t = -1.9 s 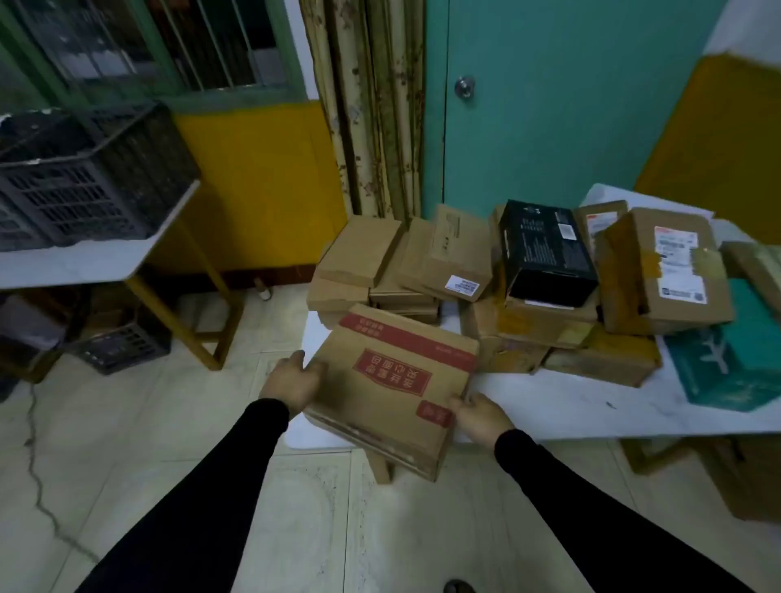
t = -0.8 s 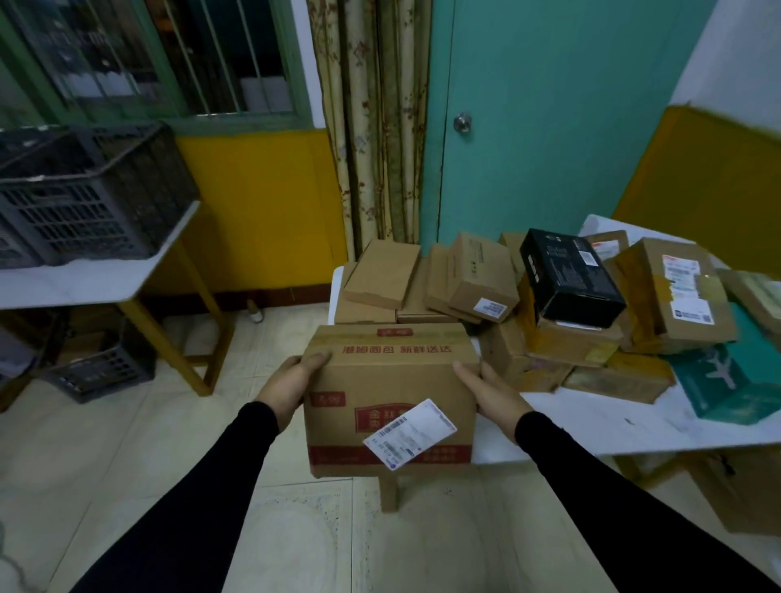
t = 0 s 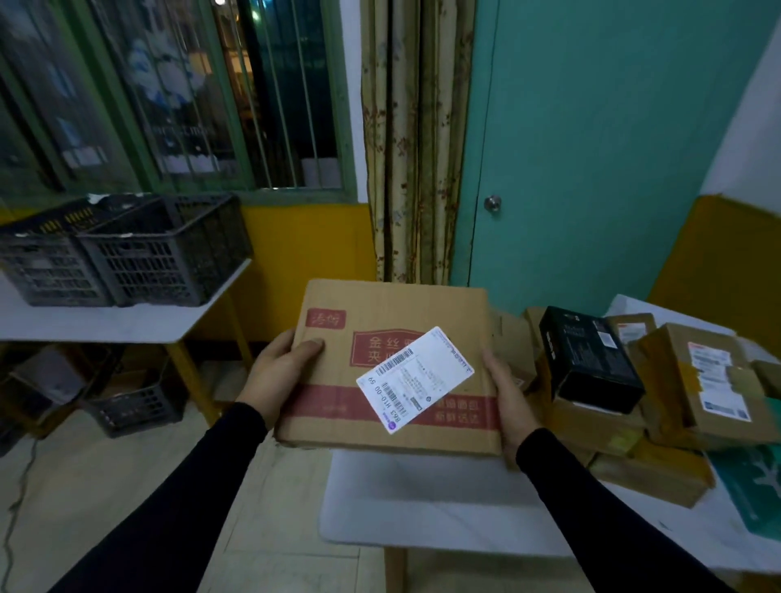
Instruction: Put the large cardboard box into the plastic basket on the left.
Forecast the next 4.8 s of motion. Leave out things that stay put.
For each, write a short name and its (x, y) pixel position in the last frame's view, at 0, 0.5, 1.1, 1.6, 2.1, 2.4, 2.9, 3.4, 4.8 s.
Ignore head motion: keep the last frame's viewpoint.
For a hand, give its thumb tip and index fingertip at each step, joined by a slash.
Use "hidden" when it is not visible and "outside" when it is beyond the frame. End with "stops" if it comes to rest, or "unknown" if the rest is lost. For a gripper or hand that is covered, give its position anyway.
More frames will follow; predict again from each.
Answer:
large cardboard box with red print: (390, 367) (395, 420) (371, 358) (357, 324) (345, 335) (336, 346) (187, 376) (59, 289) (2, 165)
left hand: (321, 337)/(325, 329) (346, 355)/(332, 348) (283, 263)/(266, 273) (308, 300)/(296, 272) (278, 297)/(277, 278) (265, 315)/(272, 310) (39, 379)/(49, 373) outside outside
right hand: (479, 349)/(464, 356) (470, 396)/(492, 385) (464, 357)/(470, 357) (459, 336)/(417, 361) (436, 308)/(407, 320) (422, 307)/(382, 323) (246, 327)/(256, 340) (85, 282)/(141, 286) (51, 164)/(61, 163)

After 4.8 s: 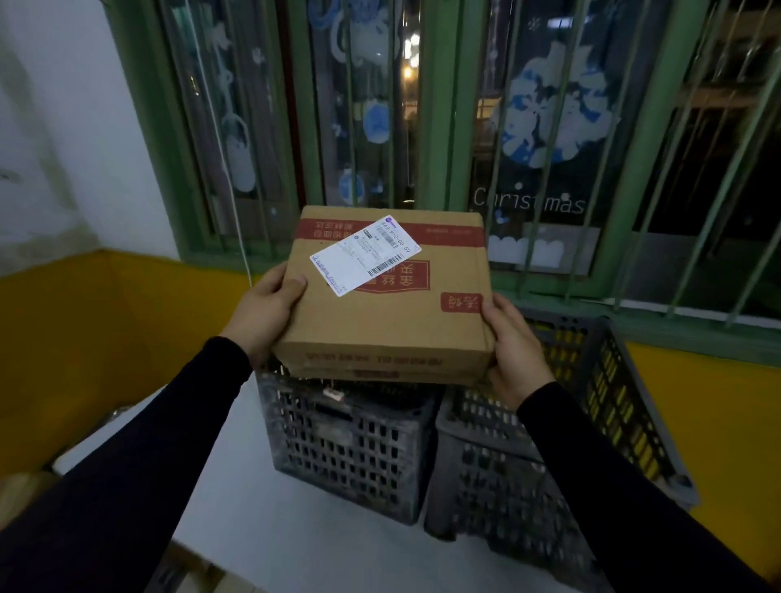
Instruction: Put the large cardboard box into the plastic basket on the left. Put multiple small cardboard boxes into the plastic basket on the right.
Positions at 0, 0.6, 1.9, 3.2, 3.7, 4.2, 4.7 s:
large cardboard box with red print: (388, 293) (380, 306) (393, 355) (362, 320) hidden hidden hidden
left hand: (302, 274)/(302, 259) (335, 280)/(333, 274) (368, 374)/(376, 343) (415, 250)/(427, 249) outside unknown
right hand: (480, 299)/(476, 289) (433, 301)/(436, 299) (386, 364)/(427, 356) (458, 276)/(464, 278) outside unknown

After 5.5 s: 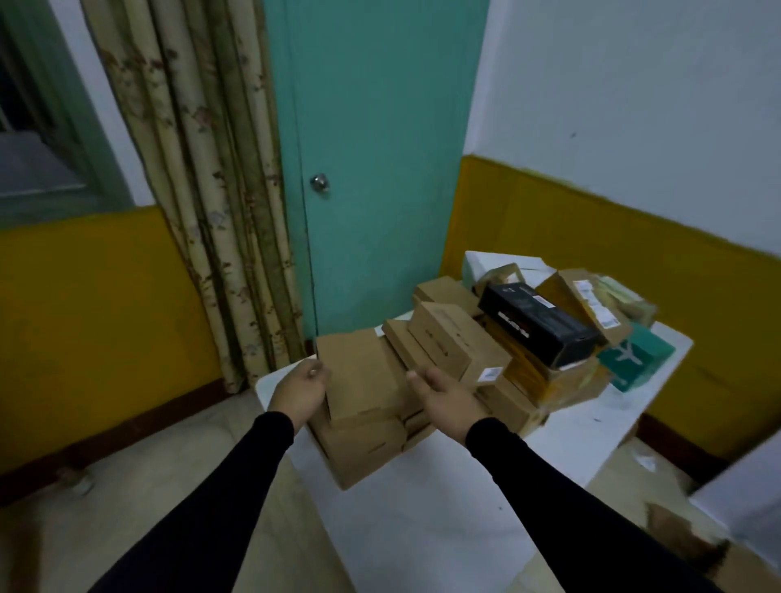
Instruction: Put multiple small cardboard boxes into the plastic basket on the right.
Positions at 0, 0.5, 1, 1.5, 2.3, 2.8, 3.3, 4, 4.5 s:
small flat cardboard box with white label: (362, 373) (354, 372) (372, 330) (373, 351) (369, 380) (366, 306) (302, 363) outside outside
left hand: (327, 365)/(325, 361) (350, 393)/(338, 388) (386, 311)/(345, 296) (354, 351)/(335, 342) (366, 309)/(341, 284) (335, 303)/(297, 287) (278, 385)/(241, 367) unknown
right hand: (411, 370)/(404, 373) (387, 391)/(386, 387) (417, 320)/(407, 300) (438, 269)/(424, 301) (408, 329)/(391, 285) (435, 296)/(398, 294) (361, 337)/(340, 322) outside outside

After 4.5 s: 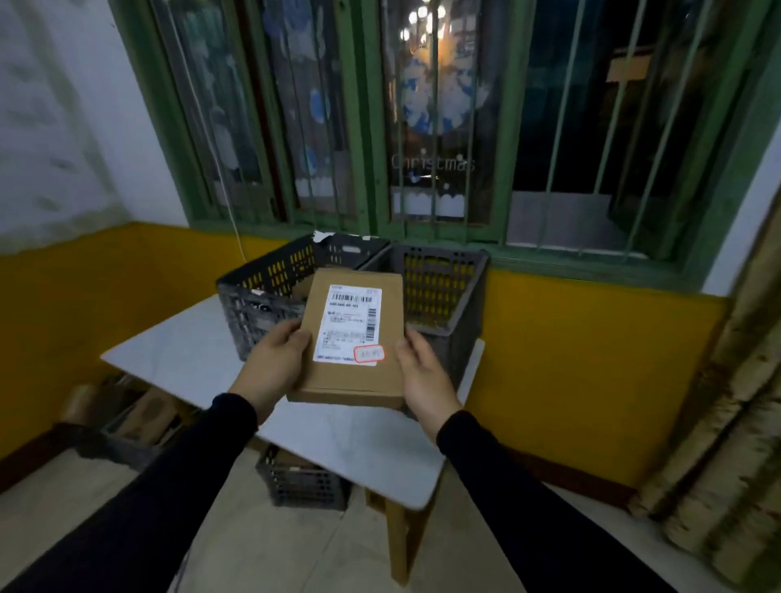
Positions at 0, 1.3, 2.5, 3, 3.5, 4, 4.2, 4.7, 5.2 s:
small flat cardboard box with white label: (351, 336) (409, 326) (401, 305) (375, 275) hidden hidden hidden hidden hidden
left hand: (304, 325)/(315, 320) (394, 311)/(392, 313) (401, 291)/(403, 288) (418, 208)/(426, 205) (606, 255)/(634, 252) unknown
right hand: (400, 336)/(402, 318) (415, 318)/(410, 323) (424, 292)/(427, 297) (458, 230)/(456, 234) (745, 357)/(716, 345) unknown

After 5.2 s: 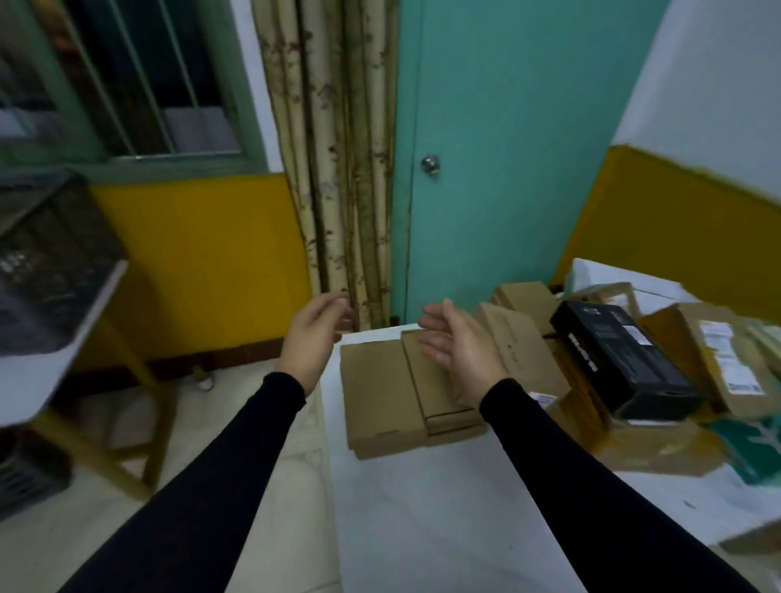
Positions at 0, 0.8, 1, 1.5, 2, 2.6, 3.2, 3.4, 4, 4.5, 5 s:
small flat cardboard box with white label and corner sticker: (381, 391) (376, 391) (376, 391) (383, 372) (390, 356) (367, 384) (396, 311) (397, 309) (198, 367) outside outside
left hand: (341, 298)/(351, 294) (353, 427)/(331, 422) (356, 426)/(343, 425) (335, 312)/(343, 331) (372, 386)/(357, 354) (364, 275)/(360, 258) (354, 292)/(336, 278) (369, 300)/(344, 286) (146, 400)/(114, 378) outside outside
right hand: (442, 301)/(421, 310) (402, 437)/(403, 425) (406, 444)/(405, 431) (426, 333)/(422, 317) (462, 293)/(446, 304) (414, 309)/(407, 286) (443, 290)/(422, 291) (443, 283)/(426, 281) (245, 337)/(255, 314) outside outside

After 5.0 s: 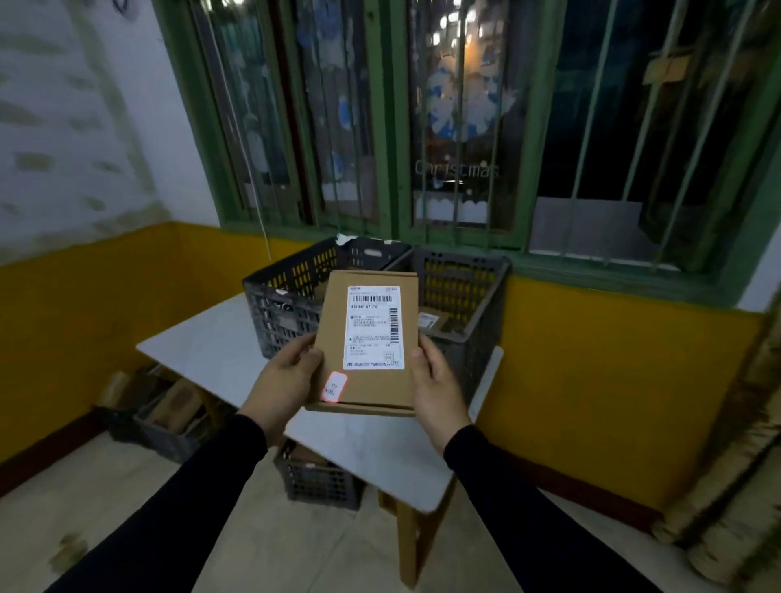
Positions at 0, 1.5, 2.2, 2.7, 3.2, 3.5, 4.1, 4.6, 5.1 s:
small flat cardboard box with white label and corner sticker: (366, 341) (457, 320) (462, 331) (457, 319) (454, 328) (454, 328) hidden hidden hidden
left hand: (315, 343)/(320, 331) (440, 318)/(444, 325) (439, 346)/(448, 337) (436, 315)/(438, 311) (424, 225)/(432, 228) (433, 226)/(449, 228) outside unknown
right hand: (414, 347)/(414, 329) (465, 316)/(478, 320) (442, 323)/(466, 344) (450, 314)/(465, 316) (465, 235)/(467, 239) (489, 254)/(490, 256) unknown

